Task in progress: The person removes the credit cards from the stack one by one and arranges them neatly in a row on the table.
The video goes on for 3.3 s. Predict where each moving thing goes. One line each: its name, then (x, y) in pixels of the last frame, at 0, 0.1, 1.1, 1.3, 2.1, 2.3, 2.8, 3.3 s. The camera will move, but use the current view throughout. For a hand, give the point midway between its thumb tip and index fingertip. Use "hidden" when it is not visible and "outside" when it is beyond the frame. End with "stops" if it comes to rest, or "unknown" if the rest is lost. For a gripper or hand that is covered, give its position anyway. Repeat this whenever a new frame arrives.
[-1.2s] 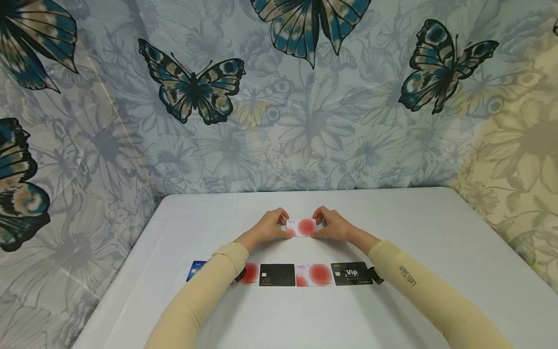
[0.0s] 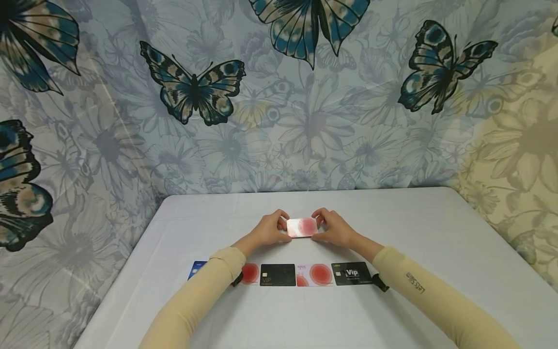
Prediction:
pink and white card with red circle: (302, 227) (302, 227) (305, 249) (308, 259) (314, 276) (318, 276) (340, 276) (371, 276)
left hand: (298, 230) (298, 229) (299, 252) (302, 263) (308, 280) (312, 281) (334, 282) (365, 281)
right hand: (320, 228) (320, 228) (324, 251) (328, 261) (334, 277) (338, 278) (361, 278) (393, 278)

